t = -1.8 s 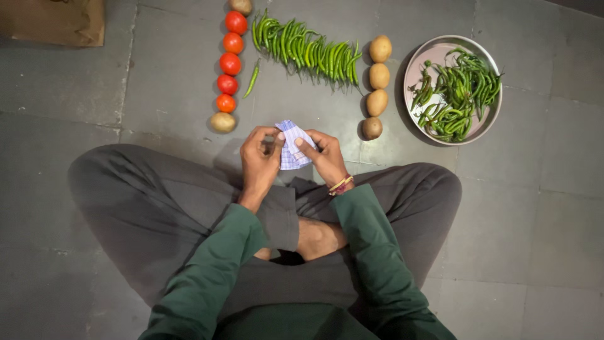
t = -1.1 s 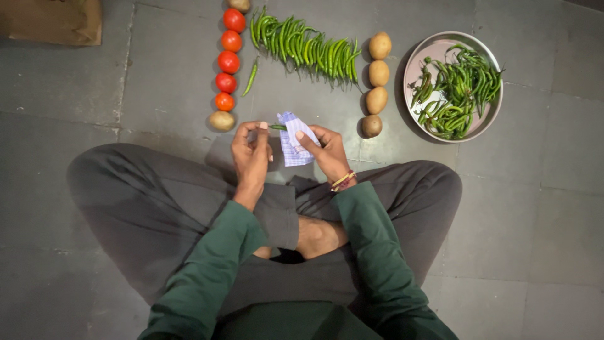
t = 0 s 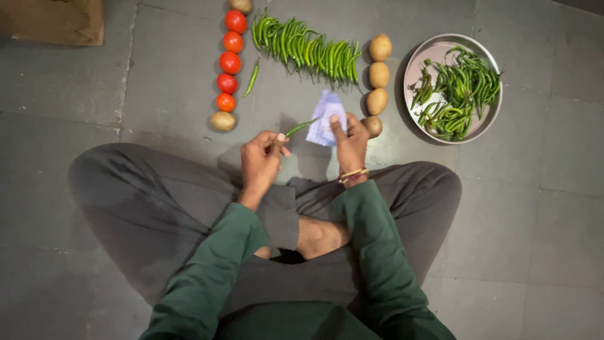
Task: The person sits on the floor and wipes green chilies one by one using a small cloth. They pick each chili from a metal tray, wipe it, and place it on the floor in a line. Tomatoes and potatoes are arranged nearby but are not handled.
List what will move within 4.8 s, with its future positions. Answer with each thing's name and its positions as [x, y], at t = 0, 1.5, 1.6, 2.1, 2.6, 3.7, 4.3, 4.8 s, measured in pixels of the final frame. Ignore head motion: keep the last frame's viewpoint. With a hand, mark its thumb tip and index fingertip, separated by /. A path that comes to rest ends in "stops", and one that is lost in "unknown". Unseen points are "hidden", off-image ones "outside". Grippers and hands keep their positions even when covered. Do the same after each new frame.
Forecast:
purple checked cloth: [327, 119] [343, 113] [351, 112] [294, 128] [315, 125] [326, 156] [302, 168] [299, 181]
slender green chili: [299, 127] [314, 143] [314, 142] [308, 145] [302, 147] [290, 123] [286, 147] [280, 152]
left hand: [284, 135]/[285, 142] [302, 149]/[306, 164] [299, 148]/[304, 161] [285, 143]/[293, 152] [298, 146]/[303, 160] [281, 138]/[278, 136] [272, 157]/[280, 141] [267, 153]/[276, 137]
right hand: [333, 118]/[331, 117] [341, 119]/[346, 108] [352, 115]/[354, 106] [294, 144]/[295, 128] [315, 130]/[319, 121] [325, 125]/[328, 120] [303, 149]/[294, 144] [287, 159]/[285, 152]

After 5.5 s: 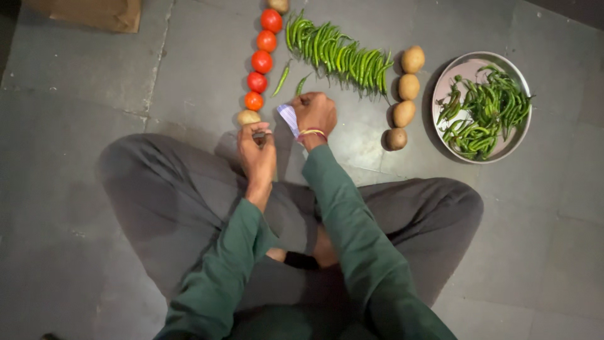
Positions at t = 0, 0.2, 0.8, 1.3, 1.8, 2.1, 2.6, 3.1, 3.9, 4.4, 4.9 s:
purple checked cloth: [289, 119] [282, 115] [275, 111] [298, 113] [323, 143] [326, 146] [320, 141] [321, 139] [322, 138] [320, 140] [327, 152]
slender green chili: [300, 85] [294, 80] [285, 76] stops
curved green chili: hidden hidden hidden hidden hidden hidden hidden hidden hidden [416, 109] [329, 137]
left hand: [269, 133]/[265, 125] [269, 132]/[265, 124] [270, 130]/[267, 123] [267, 127]/[266, 120] [310, 140]/[307, 142] [311, 144]/[309, 140] [314, 146]/[297, 108] [316, 145]/[299, 111] [317, 145]/[298, 107] [312, 144]/[319, 137] [323, 148]/[321, 147]
right hand: [298, 100]/[301, 98] [290, 96]/[293, 94] [283, 89]/[286, 88] [313, 82]/[301, 92] [330, 143]/[330, 129] [376, 145]/[369, 138] [495, 122]/[500, 121] [472, 106]/[478, 110] [486, 107]/[484, 108] [426, 117]/[423, 109] [345, 141]/[347, 126]

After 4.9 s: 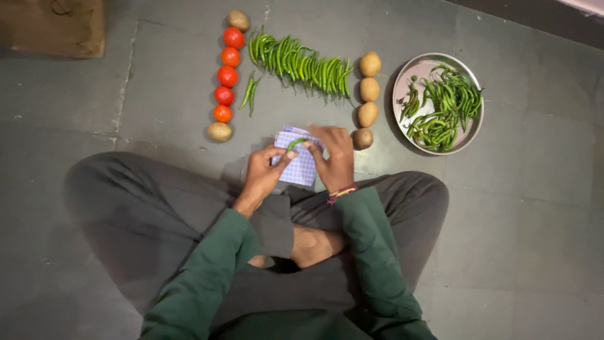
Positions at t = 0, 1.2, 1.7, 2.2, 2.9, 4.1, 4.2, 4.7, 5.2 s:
purple checked cloth: [297, 158] [281, 142] [295, 141] [340, 124] [292, 140] [310, 135] [311, 135] [314, 135] [316, 135]
curved green chili: [296, 143] [283, 137] [289, 138] [295, 140] hidden [298, 145] [299, 145] stops
left hand: [294, 154]/[292, 154] [282, 157]/[291, 164] [287, 153]/[289, 165] [283, 145]/[285, 164] [286, 149]/[292, 164] [295, 150]/[301, 161] stops
right hand: [310, 144]/[310, 130] [288, 156]/[289, 139] [296, 148]/[306, 133] [347, 127]/[354, 118] [295, 150]/[299, 134] [316, 140]/[326, 131] [317, 140]/[326, 130] [321, 139]/[330, 128] [325, 140]/[331, 127]

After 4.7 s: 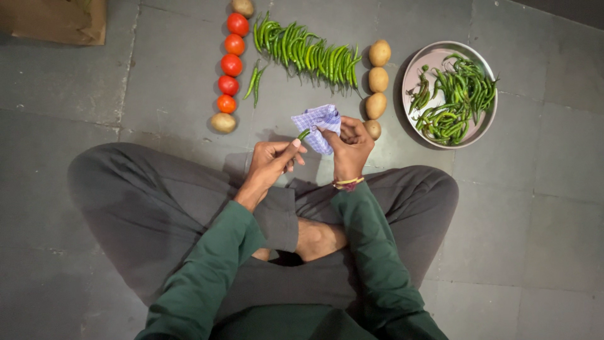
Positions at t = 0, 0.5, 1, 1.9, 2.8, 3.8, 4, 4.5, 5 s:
purple checked cloth: [318, 126] [321, 126] [309, 123] [305, 134] [293, 129] [299, 148] [301, 148] [312, 153] [298, 126]
curved green chili: [304, 134] [307, 133] [293, 125] hidden [291, 128] hidden hidden [284, 133] [289, 127]
left hand: [298, 143]/[305, 154] [298, 143]/[304, 154] [286, 135]/[295, 152] [295, 147]/[299, 159] [288, 140]/[298, 157] [278, 143]/[279, 139] [278, 142]/[279, 138] [269, 138]/[270, 130] [281, 139]/[287, 146]
right hand: [326, 130]/[335, 118] [329, 131]/[336, 118] [321, 132]/[321, 116] [307, 137]/[322, 122] [305, 138]/[300, 130] [300, 147]/[298, 136] [302, 147]/[300, 136] [314, 149]/[314, 143] [309, 144]/[314, 122]

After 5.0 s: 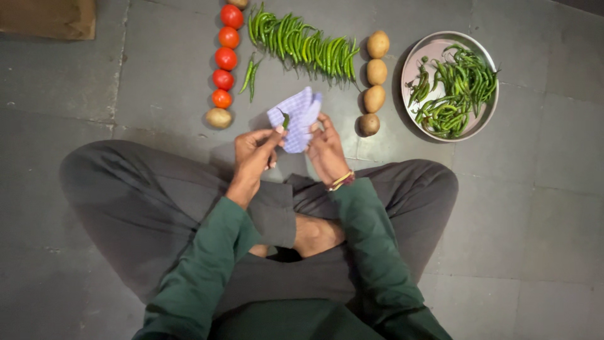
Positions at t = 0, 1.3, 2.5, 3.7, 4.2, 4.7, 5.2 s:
purple checked cloth: [295, 118] [312, 133] [302, 132] [320, 133] [316, 170] [303, 177] [277, 134]
curved green chili: [286, 120] [294, 140] [291, 120] [275, 117] [283, 135] [281, 141] [272, 93]
left hand: [279, 132]/[284, 139] [290, 143]/[284, 148] [287, 136]/[271, 129] [260, 122]/[258, 116] [268, 129]/[270, 123] [265, 134]/[273, 125] [244, 124]/[235, 114]
right hand: [307, 137]/[312, 114] [316, 135]/[323, 123] [302, 130]/[300, 122] [329, 129]/[326, 122] [306, 136]/[303, 126] [289, 147]/[284, 143] [273, 102]/[276, 99]

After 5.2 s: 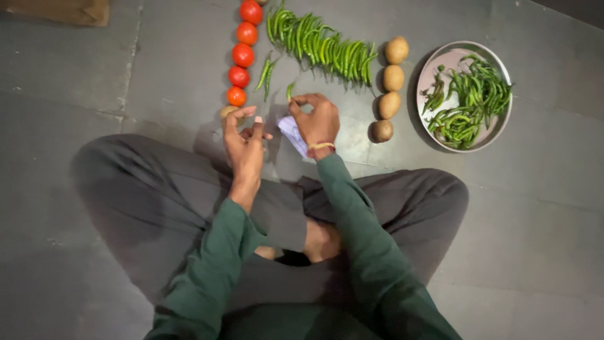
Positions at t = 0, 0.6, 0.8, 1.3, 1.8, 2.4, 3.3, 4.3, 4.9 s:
purple checked cloth: [293, 134] [270, 111] [274, 114] [275, 111] [297, 108] [316, 142] [313, 140] [312, 133] [318, 144]
curved green chili: [290, 91] [275, 75] stops
left hand: [261, 122]/[252, 111] [262, 119]/[256, 112] [260, 118]/[255, 112] [260, 119]/[256, 112] [270, 113]/[261, 108] [307, 145]/[303, 142] [308, 145]/[290, 120] [307, 140]/[311, 134] [301, 130]/[317, 139]
right hand: [292, 101]/[295, 98] [273, 83]/[278, 80] [282, 84]/[282, 80] [277, 84]/[278, 71] [321, 75]/[291, 89] [345, 147]/[344, 139] [440, 117]/[452, 122] [482, 97]/[481, 100] [340, 145]/[338, 140]

